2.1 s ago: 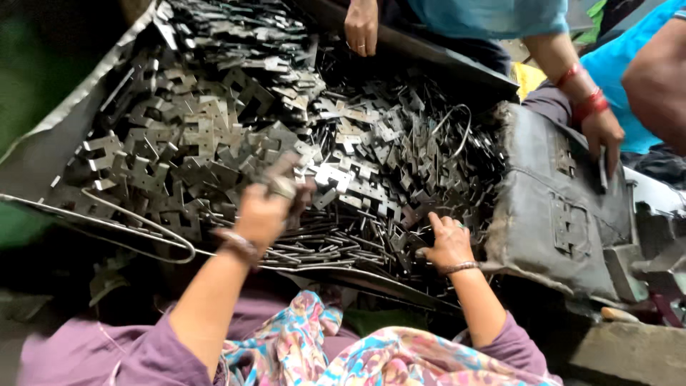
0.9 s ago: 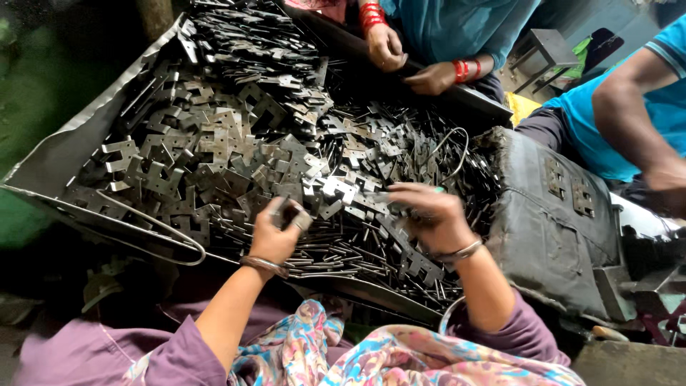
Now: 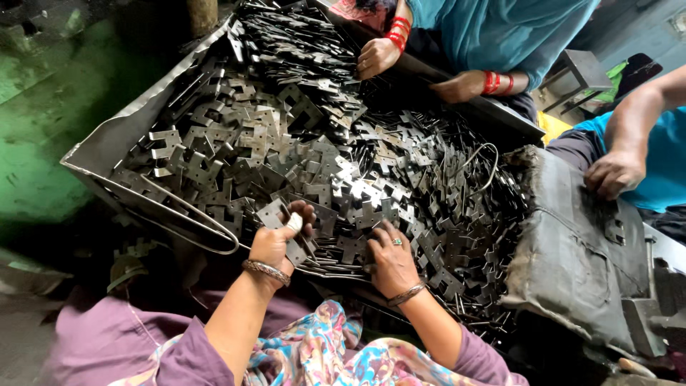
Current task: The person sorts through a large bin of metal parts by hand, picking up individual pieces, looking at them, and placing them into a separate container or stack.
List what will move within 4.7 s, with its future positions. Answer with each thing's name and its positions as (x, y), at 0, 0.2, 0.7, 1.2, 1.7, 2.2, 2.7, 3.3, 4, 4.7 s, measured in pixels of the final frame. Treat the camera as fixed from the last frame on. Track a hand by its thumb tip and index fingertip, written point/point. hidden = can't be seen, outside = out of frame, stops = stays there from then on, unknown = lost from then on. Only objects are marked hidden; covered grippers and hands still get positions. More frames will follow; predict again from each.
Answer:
steel hinge leaf: (285, 229) (290, 241) (339, 276) (375, 237) (584, 246) (571, 261) hidden hidden hidden hidden
steel hinge leaf: (369, 252) (358, 256) (354, 274) (378, 231) (584, 246) (571, 261) hidden hidden hidden hidden
steel hinge leaf: hidden hidden hidden hidden hidden (334, 219) (331, 249) (303, 223) (531, 234) (585, 269)
steel hinge leaf: hidden hidden hidden hidden hidden (384, 190) (442, 229) (428, 235) (531, 234) (585, 269)
left hand: (297, 223)/(299, 206) (304, 232)/(309, 216) (345, 248)/(363, 246) (362, 241)/(368, 229) (307, 214)/(291, 197) (321, 212)/(322, 204) (333, 248)/(343, 242) (324, 216)/(327, 201) (307, 206)/(310, 184) (320, 204)/(325, 197)
right hand: (377, 272)/(371, 242) (384, 268)/(378, 255) (380, 281)/(352, 280) (389, 263)/(390, 232) (583, 273)/(604, 244) (392, 221)/(375, 192) (446, 223)/(446, 216) (433, 234)/(432, 211) (531, 251)/(541, 231) (432, 259)/(422, 223)

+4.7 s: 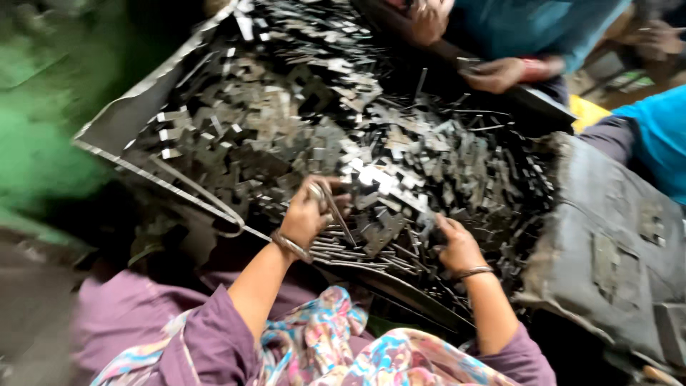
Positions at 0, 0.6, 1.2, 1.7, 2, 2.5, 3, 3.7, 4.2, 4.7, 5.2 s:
steel hinge leaf: (336, 212) (336, 208) (337, 203) (366, 255) (434, 250) (620, 259) (606, 278) hidden hidden hidden hidden
steel hinge leaf: hidden (457, 243) (460, 227) (370, 260) (434, 250) (620, 259) (606, 278) hidden hidden hidden hidden
steel hinge leaf: hidden hidden hidden hidden hidden hidden (333, 166) (361, 242) (366, 242) (563, 230) (608, 267)
steel hinge leaf: hidden hidden hidden hidden hidden hidden hidden (456, 230) (384, 250) (563, 230) (608, 267)
left hand: (328, 191)/(333, 184) (338, 245)/(338, 246) (357, 217)/(347, 206) (371, 230)/(378, 225) (366, 252)/(358, 227) (288, 213)/(295, 208) (302, 145)/(300, 144) (347, 235)/(352, 232) (367, 225)/(382, 220) (291, 217)/(291, 214) (320, 171)/(321, 163)
right hand: (443, 250)/(434, 213) (451, 249)/(456, 228) (472, 241)/(475, 225) (374, 274)/(374, 243) (443, 244)/(431, 224) (610, 278)/(626, 251) (428, 244)/(438, 226) (475, 238)/(471, 233) (394, 262)/(398, 226) (562, 241)/(581, 224) (451, 217)/(454, 200)

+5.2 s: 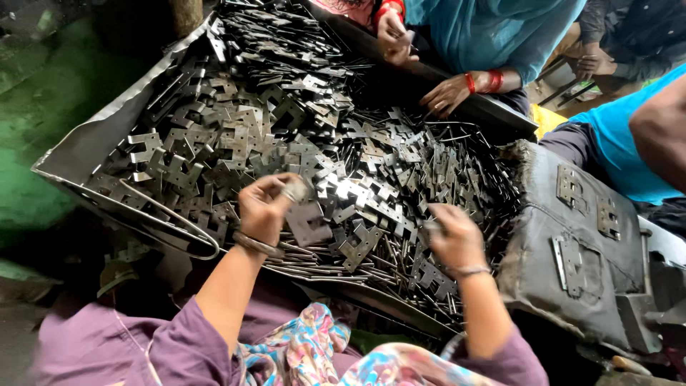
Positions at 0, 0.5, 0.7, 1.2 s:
steel hinge leaf: (305, 218) (321, 233) (329, 253) (310, 226)
steel hinge leaf: hidden (391, 198) (410, 199) (419, 217)
left hand: (298, 186)/(299, 178) (305, 237)/(311, 231) (316, 249)/(312, 247) (316, 215)/(326, 201)
right hand: (429, 225)/(430, 208) (400, 198)/(382, 190) (413, 200)/(406, 192) (420, 226)/(427, 201)

